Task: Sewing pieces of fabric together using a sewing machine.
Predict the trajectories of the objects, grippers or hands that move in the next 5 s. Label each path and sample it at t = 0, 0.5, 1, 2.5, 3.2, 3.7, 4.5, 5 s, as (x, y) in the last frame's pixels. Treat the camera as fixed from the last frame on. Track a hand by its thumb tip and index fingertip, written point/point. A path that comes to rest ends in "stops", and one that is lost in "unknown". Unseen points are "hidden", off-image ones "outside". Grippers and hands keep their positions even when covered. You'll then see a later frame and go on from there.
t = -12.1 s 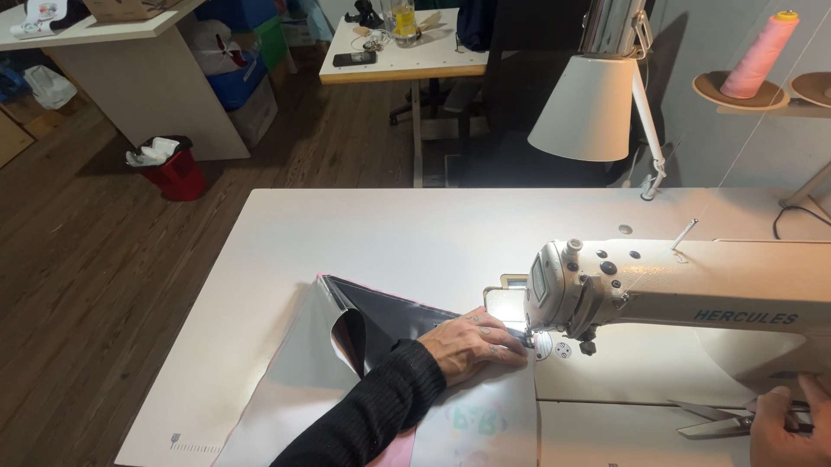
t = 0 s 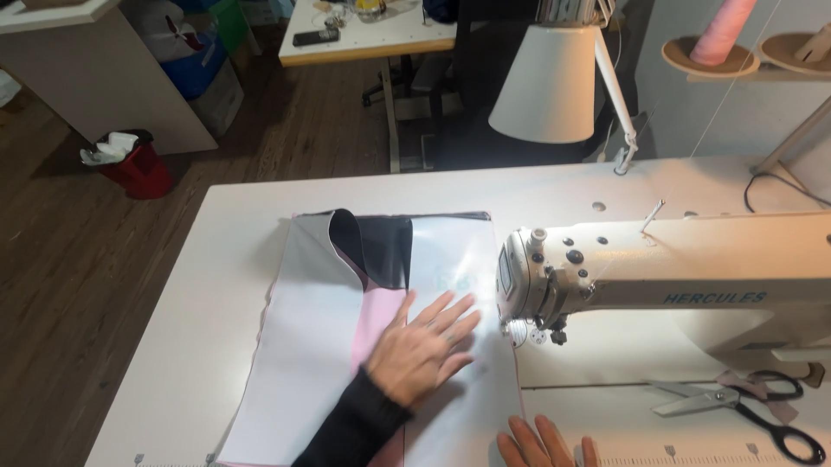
pink, black and white fabric panel: (379, 340) (382, 333) (385, 335) (382, 302) (382, 289) (381, 280) (379, 272) (379, 257)
left hand: (471, 361)/(477, 313) (409, 402)/(406, 345) (406, 401)/(404, 347) (398, 360)/(401, 312) (397, 343)/(398, 300) (398, 336)/(400, 292) (397, 326)/(399, 282) (397, 307)/(396, 268)

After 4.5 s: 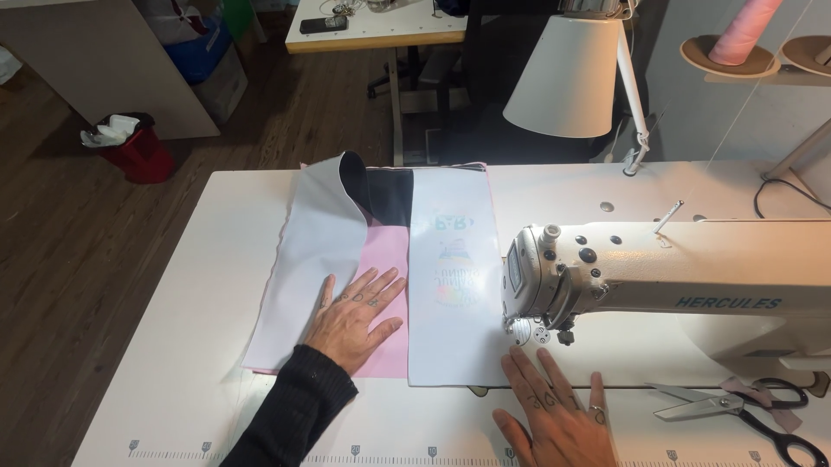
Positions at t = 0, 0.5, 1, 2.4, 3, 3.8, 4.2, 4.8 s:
pink, black and white fabric panel: (384, 266) (385, 251) (386, 241) stops
left hand: (402, 321)/(404, 277) (402, 302)/(401, 263) (401, 288)/(402, 252) stops
right hand: (501, 413)/(507, 354) (494, 408)/(502, 352) (484, 417)/(499, 355) (721, 380)/(785, 357) (724, 382)/(793, 364) (747, 394)/(754, 384) (738, 384)/(788, 368) (738, 389)/(794, 372)

